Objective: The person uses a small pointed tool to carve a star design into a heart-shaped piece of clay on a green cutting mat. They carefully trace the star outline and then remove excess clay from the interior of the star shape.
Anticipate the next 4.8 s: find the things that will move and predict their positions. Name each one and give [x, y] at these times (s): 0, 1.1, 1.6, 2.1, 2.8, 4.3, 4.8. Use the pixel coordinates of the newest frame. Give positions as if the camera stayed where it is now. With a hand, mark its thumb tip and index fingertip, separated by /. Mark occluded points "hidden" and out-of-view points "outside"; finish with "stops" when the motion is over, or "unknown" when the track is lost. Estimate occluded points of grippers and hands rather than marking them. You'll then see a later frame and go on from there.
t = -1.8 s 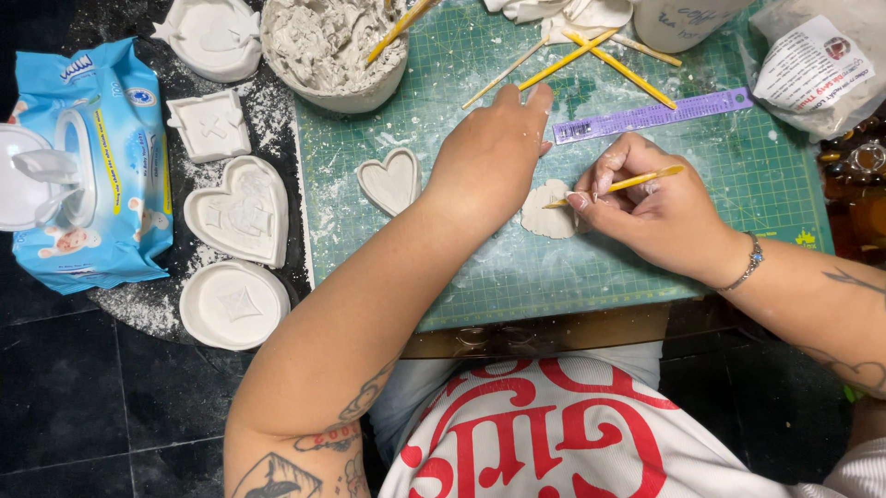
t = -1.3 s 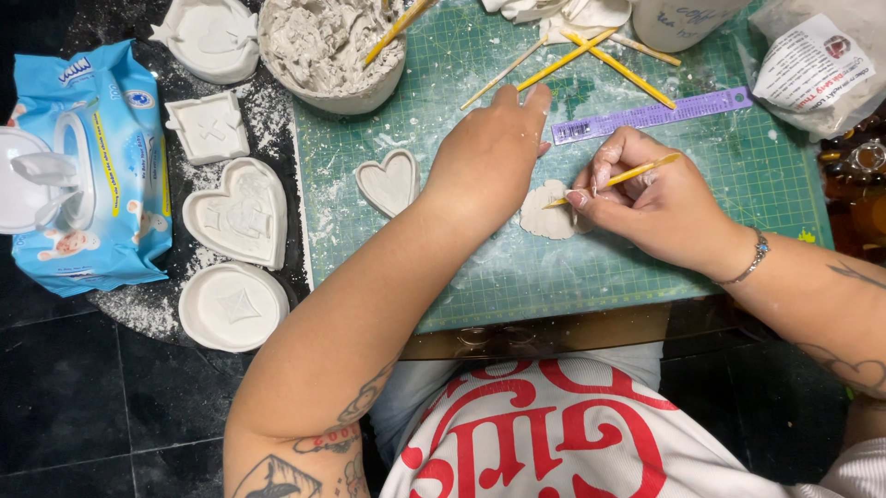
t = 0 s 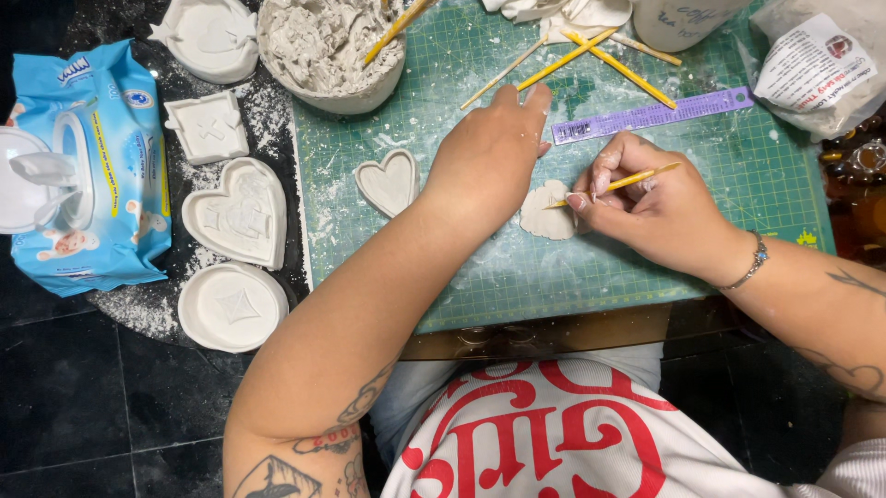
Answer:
yellow plastic sculpting tool: [612, 187] [634, 175] [614, 201] [614, 193] [613, 195] [609, 203] [610, 205]
right hand: [574, 203]/[606, 194] [592, 184]/[629, 173] [578, 215]/[607, 204] [577, 208]/[608, 202] [575, 210]/[605, 203] [576, 220]/[600, 209] [574, 223]/[601, 213]

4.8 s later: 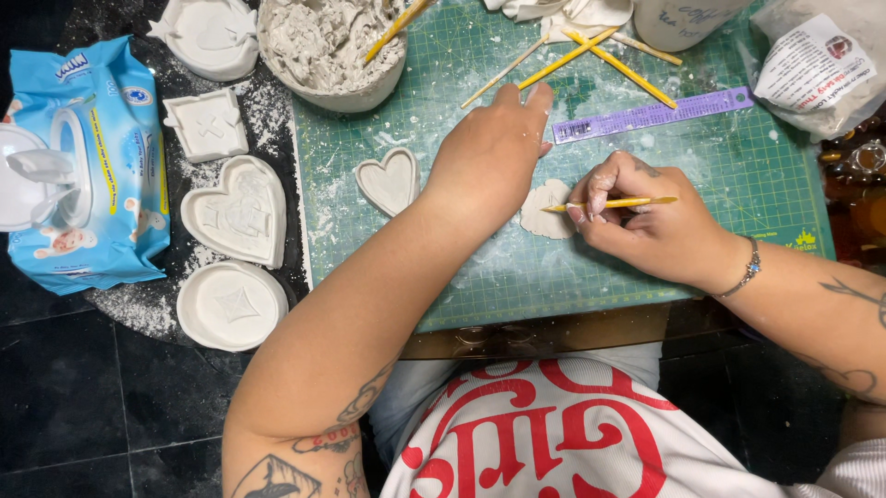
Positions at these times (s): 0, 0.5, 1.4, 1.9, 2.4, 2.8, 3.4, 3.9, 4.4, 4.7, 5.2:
yellow plastic sculpting tool: [611, 203] [615, 205] [613, 205] [617, 204] [639, 152] [628, 162] [617, 177] [613, 179] stops
right hand: [575, 221]/[601, 211] [580, 219]/[610, 211] [577, 219]/[607, 211] [582, 217]/[613, 211] [607, 164]/[623, 151] [607, 177]/[615, 168] [589, 197]/[612, 189] stops

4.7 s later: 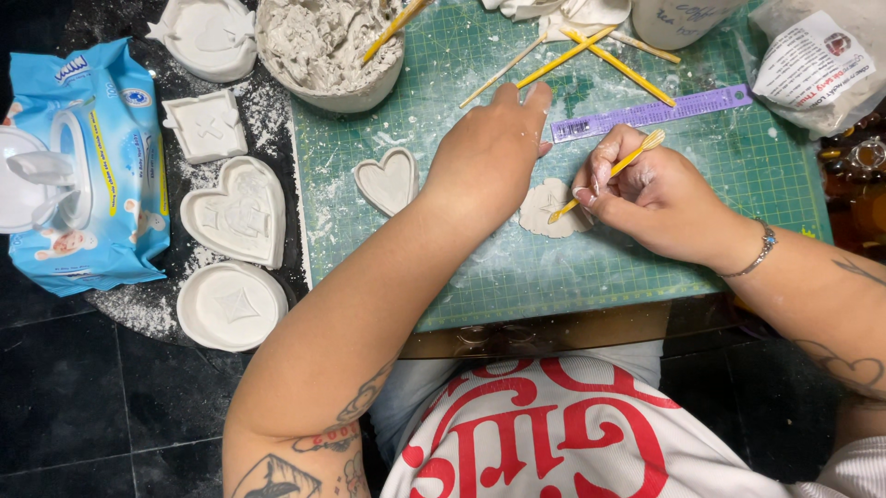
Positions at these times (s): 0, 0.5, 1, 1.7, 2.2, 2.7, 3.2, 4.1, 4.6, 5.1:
yellow plastic sculpting tool: [608, 176] [607, 177] [607, 175] [625, 153] [609, 184] [611, 178] [609, 182] [615, 172] [611, 179] [608, 181]
right hand: [583, 194]/[605, 187] [583, 195]/[606, 186] [581, 193]/[605, 192] [602, 169]/[627, 155] [584, 202]/[610, 196] [584, 196]/[610, 189] [582, 200]/[607, 191] [588, 190]/[614, 183] [582, 199]/[609, 190] [580, 199]/[606, 192]

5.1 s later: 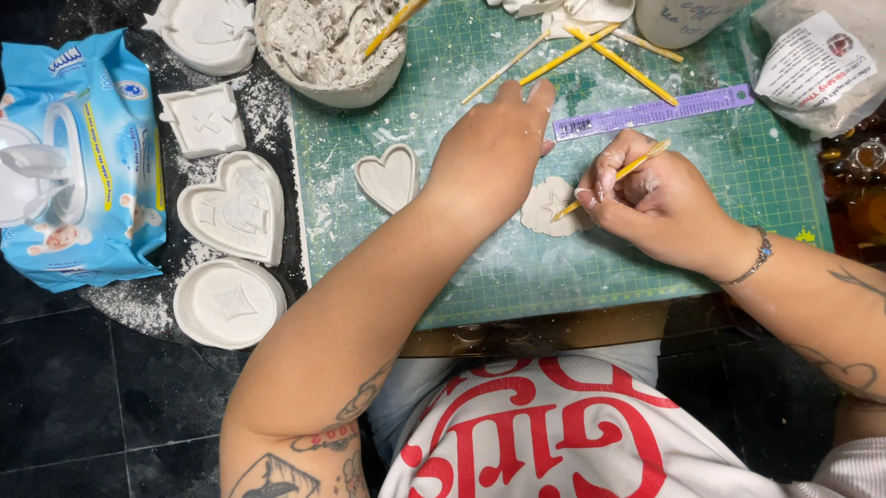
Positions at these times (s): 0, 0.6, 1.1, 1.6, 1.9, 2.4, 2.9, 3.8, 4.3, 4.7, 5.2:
yellow plastic sculpting tool: [611, 180] [617, 170] [646, 188] [629, 214] [627, 214] [625, 227] [625, 219] [638, 227] [651, 188] [633, 223] [630, 225]
right hand: [582, 198]/[609, 191] [591, 187]/[615, 179] [605, 190]/[645, 186] [595, 223]/[626, 217] [594, 222]/[623, 216] [591, 228]/[621, 228] [592, 224]/[620, 223] [602, 224]/[635, 230] [617, 188]/[655, 184] [602, 217]/[632, 221] [598, 221]/[630, 224]

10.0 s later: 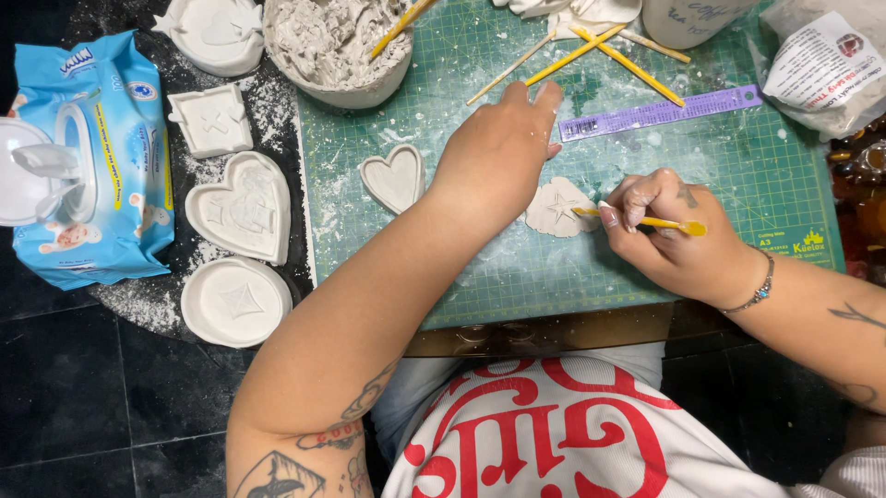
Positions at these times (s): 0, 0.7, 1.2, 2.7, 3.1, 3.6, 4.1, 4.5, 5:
yellow plastic sculpting tool: [638, 220] [636, 235] [635, 237] [613, 101] [589, 116] [583, 124] [580, 125] [579, 125] [596, 108]
left hand: [549, 143]/[545, 113] [549, 143]/[545, 115] [549, 143]/[545, 116] [547, 141]/[544, 110] [546, 143]/[544, 113] [543, 140]/[545, 111] [532, 141]/[542, 115] [525, 139]/[545, 109] [545, 139]/[544, 109]
right hand: [607, 215]/[636, 219] [603, 229]/[634, 235] [602, 231]/[632, 236] [605, 105]/[587, 114] [573, 126]/[585, 110] [568, 130]/[580, 120] [565, 136]/[580, 126] [566, 134]/[580, 126] [578, 114]/[597, 96]

